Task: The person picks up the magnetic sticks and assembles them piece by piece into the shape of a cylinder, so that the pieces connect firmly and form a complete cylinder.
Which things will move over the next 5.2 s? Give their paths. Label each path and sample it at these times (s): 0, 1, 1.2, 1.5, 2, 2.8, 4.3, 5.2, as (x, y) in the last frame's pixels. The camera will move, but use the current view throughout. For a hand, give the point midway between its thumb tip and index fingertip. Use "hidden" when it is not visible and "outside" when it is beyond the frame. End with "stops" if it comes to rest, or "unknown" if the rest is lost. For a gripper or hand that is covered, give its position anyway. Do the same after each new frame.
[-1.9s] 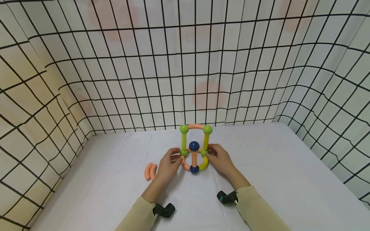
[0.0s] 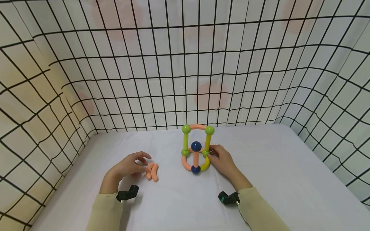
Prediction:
curved peach magnetic stick: (149, 171) (148, 164) (148, 163) (147, 162) (146, 156) (156, 148) (181, 138) (185, 138)
left hand: (153, 164) (152, 163) (152, 163) (152, 162) (151, 154) (158, 145) (182, 135) (185, 136)

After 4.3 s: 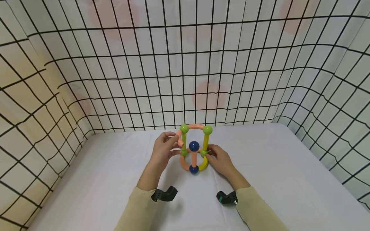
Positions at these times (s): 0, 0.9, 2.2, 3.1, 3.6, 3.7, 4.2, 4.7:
left hand: (180, 135) (183, 136) (180, 137) (186, 159) (188, 164) (188, 164) (188, 164) (187, 160)

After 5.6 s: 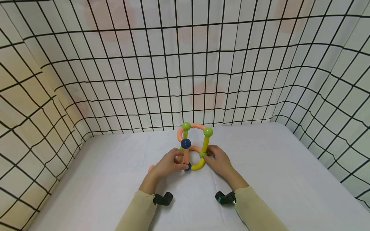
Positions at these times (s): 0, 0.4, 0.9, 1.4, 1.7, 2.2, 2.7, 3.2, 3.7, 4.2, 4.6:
curved peach magnetic stick: (179, 135) (179, 135) (180, 132) (182, 127) (184, 125) (185, 125) (188, 124) stops
left hand: (191, 161) (192, 163) (189, 160) (185, 157) (183, 155) (181, 153) (180, 152) (180, 152) (177, 150) (168, 153) (159, 157)
right hand: (206, 153) (206, 153) (206, 153) (205, 155) (204, 157) (203, 159) (201, 160) (201, 161) (203, 160) stops

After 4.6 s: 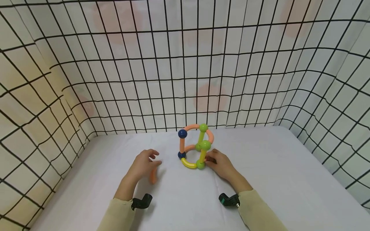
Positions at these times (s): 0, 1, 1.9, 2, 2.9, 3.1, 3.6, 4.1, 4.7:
curved peach magnetic stick: (153, 175) (154, 175) (159, 167) (161, 167) (173, 157) (176, 153) (183, 146) stops
left hand: (162, 158) (158, 170) (164, 161) (165, 161) (176, 152) (178, 147) (184, 141) stops

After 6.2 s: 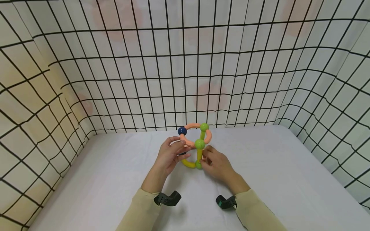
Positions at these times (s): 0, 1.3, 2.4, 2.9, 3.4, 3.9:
curved peach magnetic stick: (187, 142) (186, 142) (196, 143) stops
left hand: (186, 139) (186, 147) (190, 152) stops

